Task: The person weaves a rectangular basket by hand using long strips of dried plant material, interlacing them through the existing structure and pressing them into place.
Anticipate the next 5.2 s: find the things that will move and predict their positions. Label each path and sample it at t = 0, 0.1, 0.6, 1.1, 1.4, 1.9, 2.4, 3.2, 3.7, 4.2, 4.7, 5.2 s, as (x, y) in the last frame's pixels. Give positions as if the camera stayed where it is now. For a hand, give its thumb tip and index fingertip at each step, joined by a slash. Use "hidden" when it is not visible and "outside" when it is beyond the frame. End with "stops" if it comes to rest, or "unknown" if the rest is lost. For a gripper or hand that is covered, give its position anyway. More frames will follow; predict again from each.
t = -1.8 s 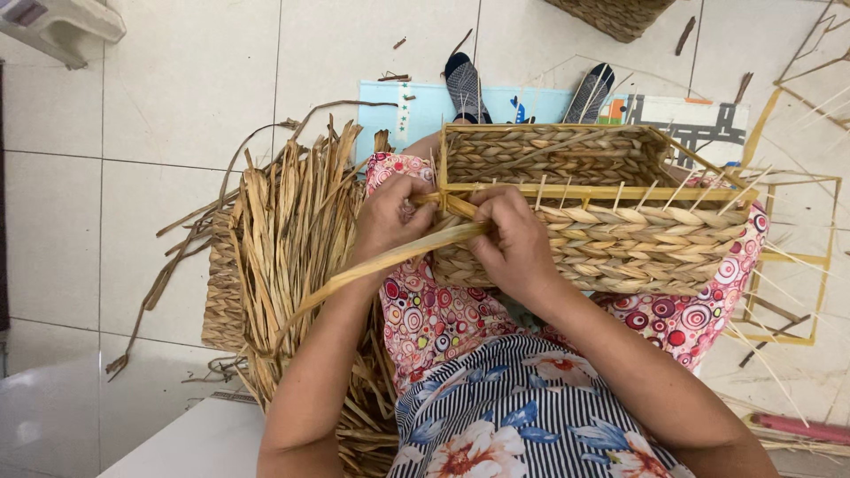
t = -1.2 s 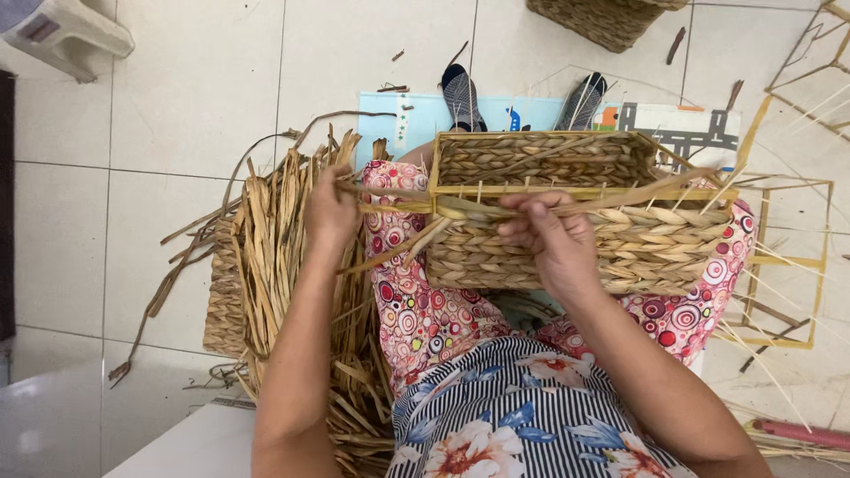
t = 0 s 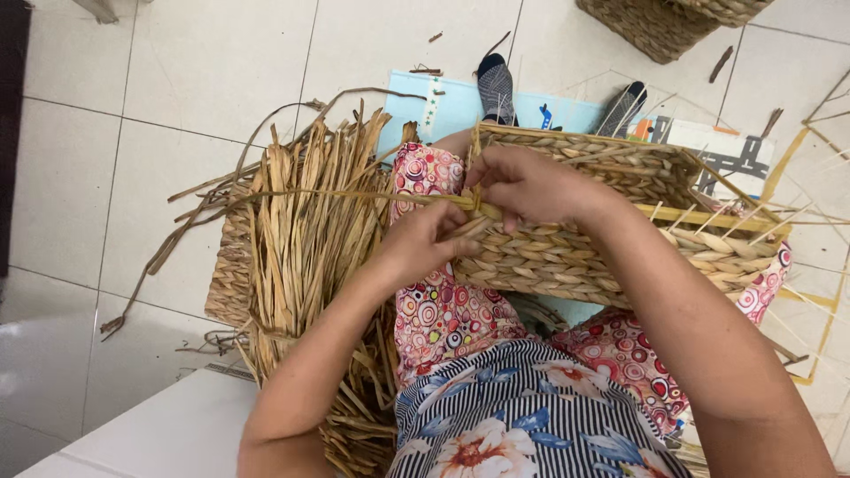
rectangular woven basket: (604, 219) (608, 217) (611, 216) (606, 218) (574, 226) (574, 227) (552, 218) (558, 219) (555, 220) (550, 220) (555, 221) (563, 218)
long dried plant strip: (339, 195) (341, 191) (332, 231) (402, 253) (525, 294) (494, 331) (440, 325) (384, 330) (364, 329) (378, 333) (433, 328) (437, 325)
short orange-brown plant strip: (465, 231) (381, 241) (451, 215) (441, 115) (576, 95) (629, 229) (606, 242) (603, 167) (625, 247) (602, 240) (581, 233) (597, 228)
left hand: (476, 246)/(463, 226) (468, 238)/(464, 227) (454, 203)/(447, 201) (475, 247)/(469, 244) (435, 153)/(433, 144) (504, 248)/(476, 215) (619, 256)/(625, 237) (622, 241)/(632, 213) (596, 258)/(601, 249) (631, 264)/(627, 248) (380, 206)/(385, 198) (283, 251)/(278, 253)
right hand: (485, 196)/(474, 187) (487, 195)/(473, 185) (470, 200)/(478, 185) (493, 175)/(507, 179) (639, 205)/(648, 206) (670, 267)/(676, 255) (653, 250)/(657, 239) (644, 257)/(639, 239) (645, 242)/(647, 238) (641, 252)/(642, 246) (657, 234)/(663, 240) (723, 249)/(725, 243)

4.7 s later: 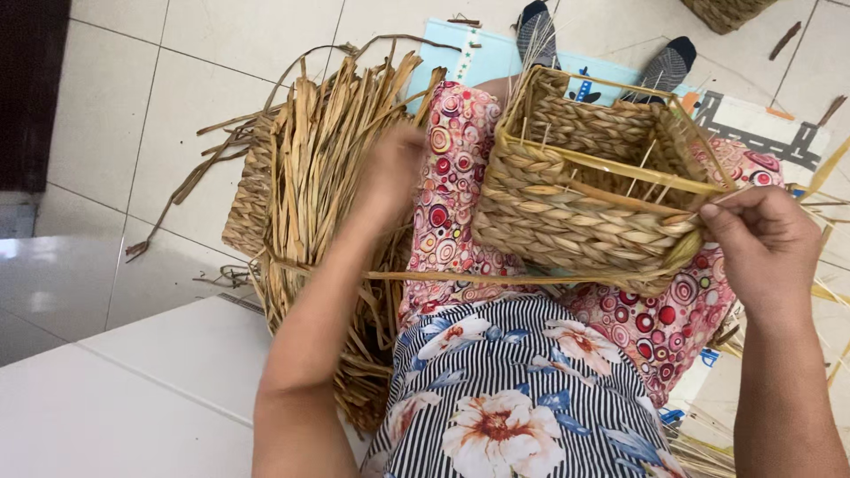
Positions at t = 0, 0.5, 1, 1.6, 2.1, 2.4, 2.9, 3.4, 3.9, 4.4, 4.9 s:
rectangular woven basket: (598, 186) (606, 186) (602, 179) (624, 169) (616, 173) (601, 174) (600, 171) (600, 172) (595, 177) (606, 177) (591, 178)
long dried plant strip: (458, 278) (463, 275) (453, 267) (447, 256) (447, 256) (447, 256) (447, 256) (447, 256) (519, 196) (526, 199) (614, 254)
long pale dried plant strip: hidden (303, 169) (439, 159) (496, 204) (518, 192) (511, 182) (513, 188) (518, 198) (480, 176) (486, 125) (616, 96)
short orange-brown plant strip: (624, 200) (642, 196) (636, 183) (599, 160) (599, 160) (599, 160) (599, 160) (626, 163) hidden hidden hidden
left hand: (414, 155)/(420, 147) (312, 198)/(307, 200) (406, 187)/(425, 179) (604, 259)/(629, 188) (694, 224)/(693, 208) (645, 207)/(651, 197) (664, 210)/(666, 191) (649, 229)/(668, 211) (621, 195)/(635, 177) (614, 198)/(634, 178) (632, 200)/(629, 188)
right hand: (709, 207)/(715, 214) (783, 229)/(787, 224) (762, 203)/(764, 202) (719, 237)/(719, 232) (740, 223)/(743, 214) (685, 216)/(689, 200) (674, 240)/(676, 234) (687, 195)/(681, 194) (687, 202)/(688, 202) (650, 211)/(659, 199) (666, 218)/(672, 202)

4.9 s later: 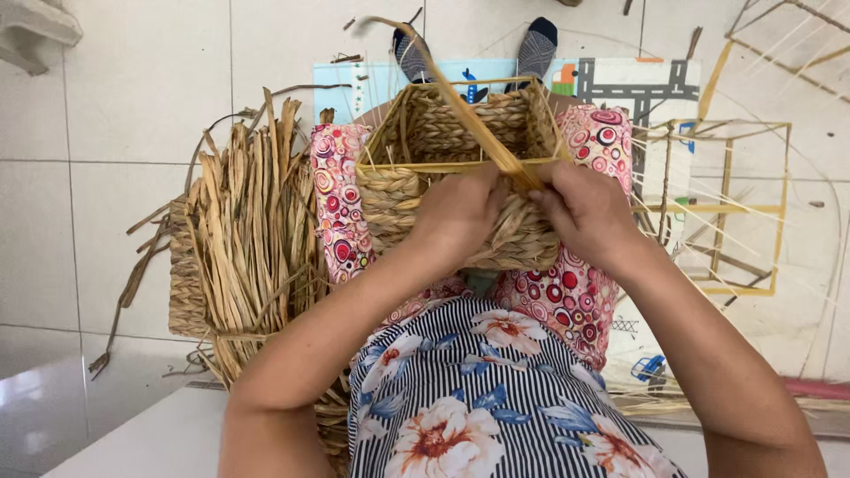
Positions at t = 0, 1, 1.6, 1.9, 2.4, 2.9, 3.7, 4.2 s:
long dried plant strip: (471, 255) (452, 261) (452, 261) (452, 261) (498, 235) (506, 233) (382, 192) (392, 218)
long pale dried plant strip: (452, 100) (408, 112) (390, 189) (376, 213) (374, 207) (381, 203) (367, 220) (379, 221)
left hand: (503, 188)/(499, 176) (449, 190)/(451, 180) (403, 283)/(396, 277) (238, 225)/(224, 247) (520, 244)/(503, 215) (522, 235)/(513, 224) (487, 204)/(494, 192) (526, 231)/(528, 225)
right hand: (536, 195)/(535, 179) (522, 177)/(523, 173) (525, 179)/(526, 174) stops

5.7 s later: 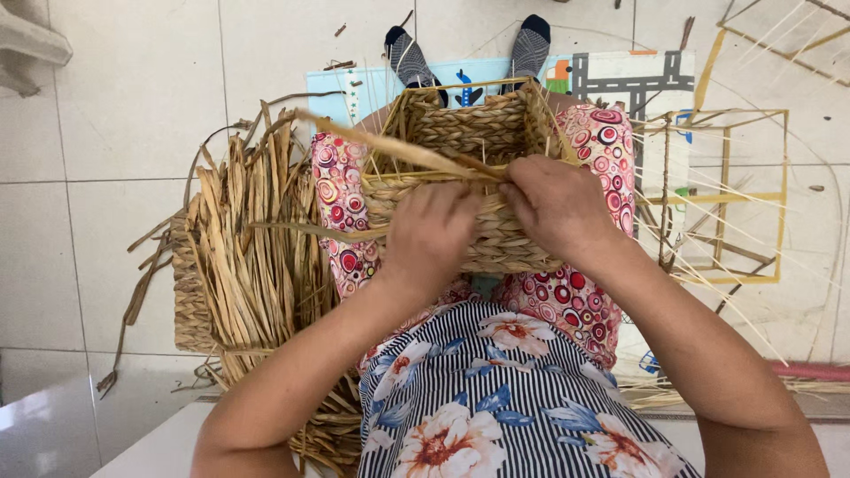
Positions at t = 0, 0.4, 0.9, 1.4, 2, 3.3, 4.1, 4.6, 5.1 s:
rectangular woven basket: (462, 181) (471, 180) (470, 178) (471, 189) (474, 182) (491, 183) (481, 185) (478, 186) (484, 183)
long dried plant strip: (405, 150) (407, 160) (417, 201) (409, 164) (432, 189) (409, 171) (370, 52) (359, 53) (375, 39)
long pale dried plant strip: (345, 235) (488, 232) (443, 259) stops
left hand: (477, 226)/(476, 208) (496, 191)/(508, 180) (509, 178)/(504, 176) (499, 194)/(513, 197) (488, 180)/(487, 186) (434, 113)/(429, 119) (489, 188)/(498, 184) (495, 189)/(503, 186) (490, 182)/(505, 187)
right hand: (505, 191)/(517, 189) (511, 191)/(514, 181) (527, 203)/(531, 181) (514, 205)/(513, 186) (502, 225)/(520, 210) (534, 213)/(544, 222) (531, 203)/(566, 153) (487, 229)/(496, 208) (491, 241)/(489, 222)

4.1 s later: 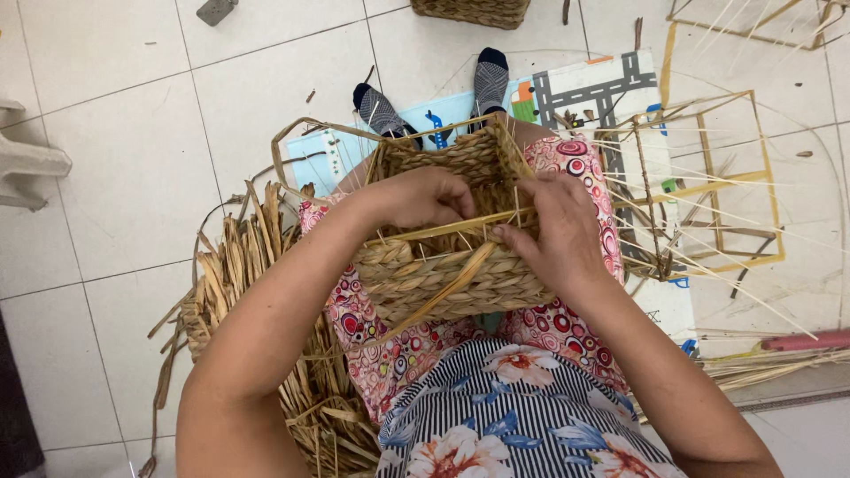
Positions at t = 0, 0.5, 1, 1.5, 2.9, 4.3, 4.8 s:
long dried plant strip: (325, 127) (312, 131) (321, 119) (320, 153) (443, 409) (626, 222) (572, 224)
long pale dried plant strip: (436, 299) (436, 299) (436, 299) (436, 299) (403, 322) hidden hidden
left hand: (461, 226)/(470, 219) (468, 225)/(476, 219) (458, 223)/(475, 222) (467, 229)/(457, 228) outside (500, 244)/(510, 226) (497, 231)/(495, 222)
right hand: (500, 235)/(522, 183) (462, 269)/(468, 247) (468, 280)/(462, 263) (486, 246)/(481, 235) (493, 251)/(481, 237) (786, 224)/(815, 211) (514, 238)/(523, 217)

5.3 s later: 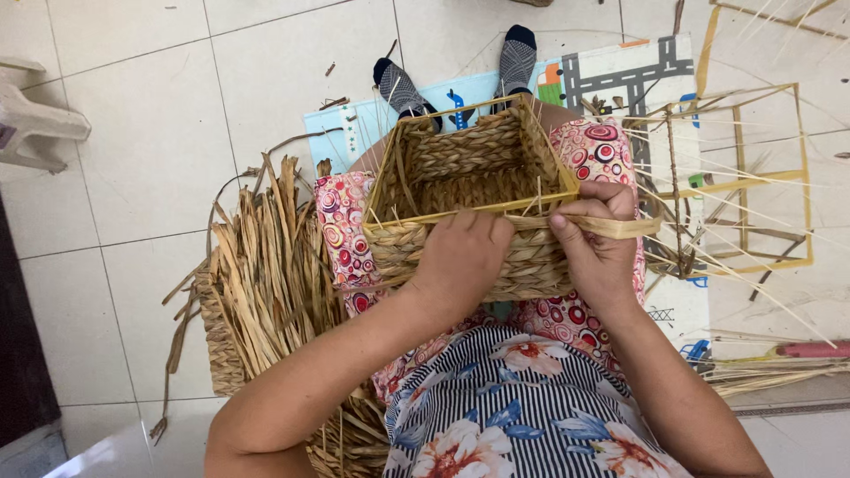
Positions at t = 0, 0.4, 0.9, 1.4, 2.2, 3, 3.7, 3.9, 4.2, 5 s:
long pale dried plant strip: (372, 285) (343, 285) (341, 292) (341, 253) hidden (455, 76) (443, 112) (445, 112) (435, 127) (530, 171)
left hand: (487, 253)/(495, 230) (468, 237)/(464, 229) (461, 244)/(471, 226) (451, 239)/(457, 210) (476, 197)/(481, 190) (505, 204)/(479, 198) (560, 176)/(522, 219) (543, 165)/(515, 211) (505, 210)/(519, 193) (511, 194)/(522, 172)
right hand: (552, 219)/(556, 215) (575, 246)/(601, 218) (506, 243)/(507, 227) (505, 236)/(525, 203) (500, 238)/(517, 216) (501, 238)/(518, 214) (574, 230)/(572, 219) (549, 217)/(553, 206) (542, 227)/(551, 213) (547, 150)/(539, 136)

